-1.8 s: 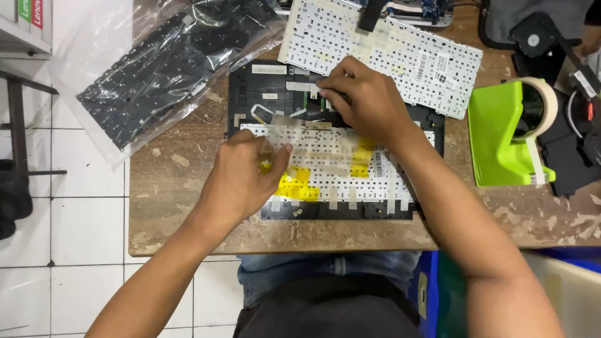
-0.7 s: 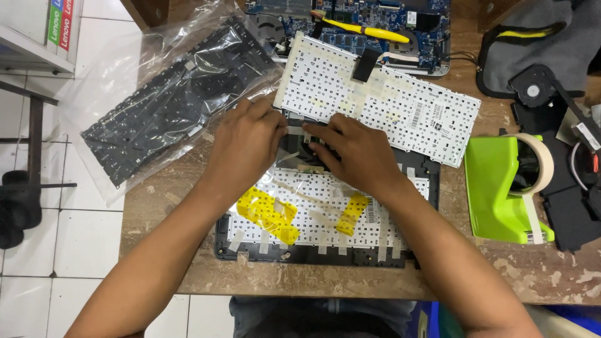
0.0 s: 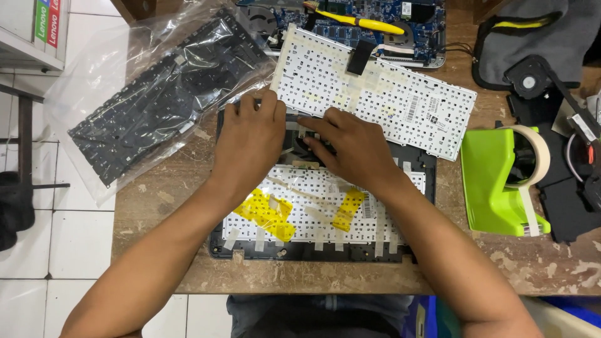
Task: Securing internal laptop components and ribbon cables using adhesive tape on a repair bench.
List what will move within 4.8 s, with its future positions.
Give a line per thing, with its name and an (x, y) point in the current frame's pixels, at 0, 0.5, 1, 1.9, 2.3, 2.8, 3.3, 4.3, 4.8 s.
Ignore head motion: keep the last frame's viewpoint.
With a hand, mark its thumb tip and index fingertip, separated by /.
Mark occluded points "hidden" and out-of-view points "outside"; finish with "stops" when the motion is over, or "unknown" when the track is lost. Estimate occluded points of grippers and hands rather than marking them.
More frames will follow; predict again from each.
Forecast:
loose white-backed laptop keyboard: (373, 93) (373, 93) (373, 86) (375, 81) stops
strip of masking tape: (294, 125) (301, 126) (308, 126) (307, 128) (311, 126) (307, 129) (303, 142) (300, 146) (319, 131)
wide black ribbon cable: hidden hidden hidden hidden hidden (311, 119) (293, 130) (290, 131) (302, 135)
left hand: (269, 129)/(272, 117) (285, 131)/(287, 127) (286, 125)/(289, 114) (301, 124)/(299, 121) (297, 126)/(294, 129) (304, 124)/(295, 126) (306, 120)/(305, 136) (303, 121)/(305, 132) (308, 124)/(303, 128)
right hand: (308, 140)/(302, 123) (322, 132)/(316, 119) (332, 113)/(330, 101) (312, 130)/(310, 121) (313, 129)/(312, 125) (313, 129)/(317, 130) (308, 140)/(315, 150) (305, 154)/(313, 161) (319, 133)/(331, 131)

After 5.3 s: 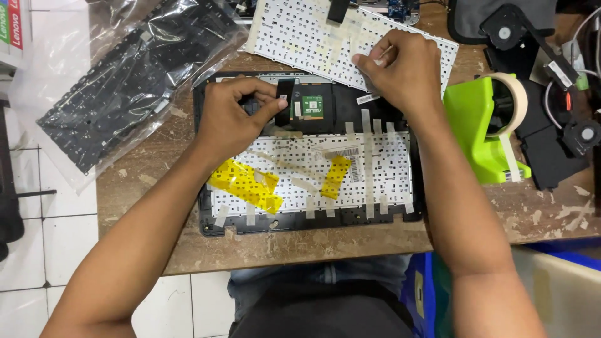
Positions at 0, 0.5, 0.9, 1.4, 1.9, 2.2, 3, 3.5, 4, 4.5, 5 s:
clear plastic film with yellow tape: (281, 173) (281, 173) (275, 179) (272, 185) (273, 184) (274, 181) (277, 158) (274, 169) (272, 175) stops
strip of masking tape: (356, 45) (346, 70) stops
wide black ribbon cable: (285, 100) (283, 112) (284, 129) (285, 124) (285, 124) (285, 124) (286, 124) (287, 125) (287, 119) (293, 126) (295, 126)
left hand: (284, 104)/(279, 97) (271, 108)/(273, 98) (265, 156)/(268, 113) (262, 168)/(258, 143) (265, 162)/(268, 158) (258, 153)/(258, 154) (262, 121)/(258, 129) (249, 132)/(255, 140) (246, 151)/(230, 146) (230, 157)/(218, 139) (221, 152)/(213, 144)
right hand: (355, 59)/(374, 63) (306, 109)/(312, 103) (296, 152)/(283, 129) (314, 165)/(308, 147) (313, 169)/(307, 148) (305, 148)/(301, 147) (302, 110)/(303, 110) (297, 118)/(300, 124) (307, 136)/(309, 125) (321, 142)/(315, 134) (324, 137)/(314, 136)

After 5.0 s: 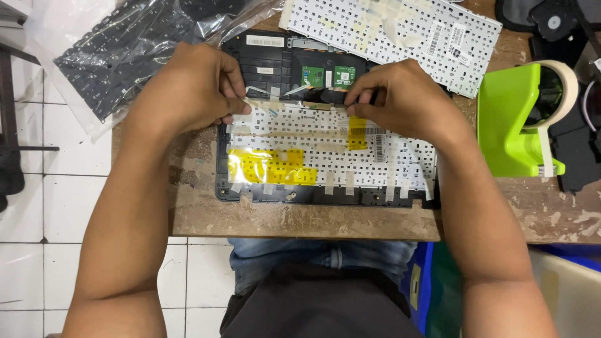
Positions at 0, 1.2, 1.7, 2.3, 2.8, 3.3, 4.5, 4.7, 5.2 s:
wide black ribbon cable: (326, 95) (329, 98) (328, 97) (329, 97) (329, 97) (299, 97) (312, 58) stops
thin white ribbon cable: (263, 92) (263, 93) (250, 98) (261, 74) (255, 91) (250, 96) (257, 83) (263, 57) (263, 57)
left hand: (246, 114)/(239, 104) (254, 91)/(231, 94) (240, 80)/(244, 91) (253, 45)/(252, 46) (252, 43)/(247, 47) (251, 116)/(254, 103) (233, 102)/(241, 91) (220, 119)/(233, 78) (224, 126)/(234, 89)
right hand: (355, 111)/(345, 108) (356, 120)/(355, 111) (356, 120)/(350, 108) (354, 120)/(349, 108) (355, 113)/(359, 103) (292, 147)/(280, 126) (279, 130)/(269, 100) (276, 127)/(265, 89) (273, 128)/(263, 105)

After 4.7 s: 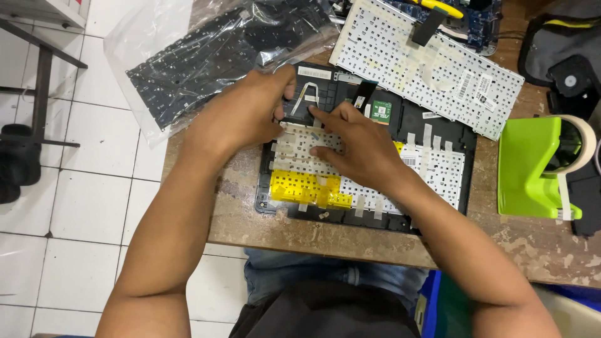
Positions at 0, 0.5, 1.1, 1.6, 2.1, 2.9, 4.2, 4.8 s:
left hand: (270, 137)/(286, 102) (272, 144)/(287, 112) (271, 140)/(280, 128) (273, 140)/(282, 131) (274, 139)/(282, 130) (289, 131)/(299, 122) (305, 129)/(311, 128) (324, 105)/(333, 91)
right hand: (320, 149)/(313, 114) (318, 150)/(310, 128) (319, 151)/(312, 127) (318, 149)/(314, 121) (319, 149)/(311, 124) (318, 149)/(310, 132) (329, 147)/(331, 144) (314, 154)/(346, 128)

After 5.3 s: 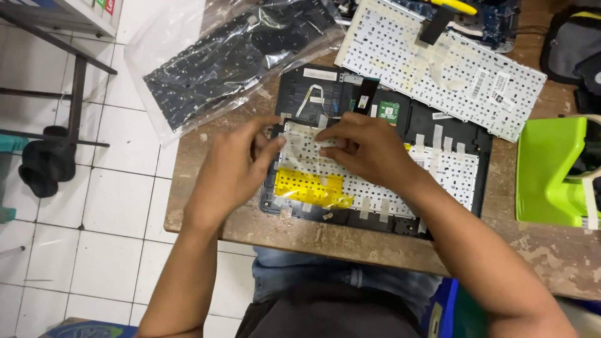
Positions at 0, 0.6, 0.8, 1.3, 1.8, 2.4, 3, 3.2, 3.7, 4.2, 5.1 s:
left hand: (282, 146)/(281, 126) (282, 180)/(283, 160) (286, 183)/(286, 169) (287, 195)/(285, 178) (288, 197)/(285, 187) (282, 202)/(281, 195) (280, 202)/(277, 179) (282, 207)/(277, 174) (288, 192)/(284, 187) (279, 202)/(279, 193) (304, 184)/(282, 145)
right hand: (325, 150)/(320, 140) (320, 164)/(312, 159) (327, 177)/(321, 172) (318, 197)/(313, 178) (314, 193)/(310, 184) (296, 204)/(298, 202) (303, 208)/(297, 197) (308, 206)/(298, 189) (311, 205)/(305, 180) (314, 200)/(302, 204) (336, 151)/(328, 129)

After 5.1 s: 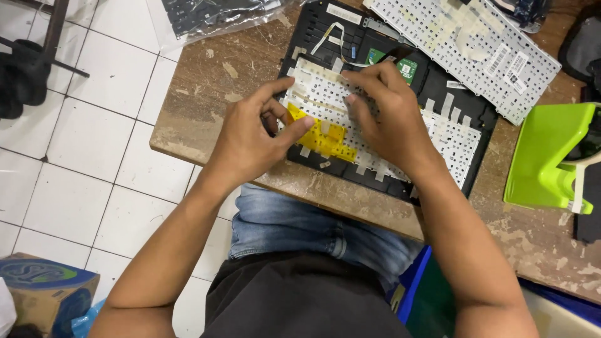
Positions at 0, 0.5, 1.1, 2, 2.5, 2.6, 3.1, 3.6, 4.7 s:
clear plastic film with yellow tape: (352, 118) (353, 117) (350, 115) (345, 113) (341, 111) (341, 111) (339, 111) (344, 113) (350, 113)
wide black ribbon cable: (394, 56) (394, 56) (394, 56) (394, 56) (394, 56) (394, 56) (394, 56) (394, 56) (418, 41)
left hand: (309, 124)/(292, 82) (319, 113)/(315, 60) (301, 124)/(303, 109) (284, 126)/(272, 100) (286, 136)/(286, 124) (286, 135)/(286, 124) (283, 135)/(279, 118) (284, 134)/(297, 95) (326, 100)/(347, 79)
right hand: (348, 98)/(344, 72) (358, 96)/(356, 89) (371, 83)/(375, 86) (348, 98)/(349, 73) (345, 98)/(348, 70) (345, 97)/(347, 70) (341, 98)/(346, 66) (345, 86)/(344, 78) (389, 98)/(387, 67)

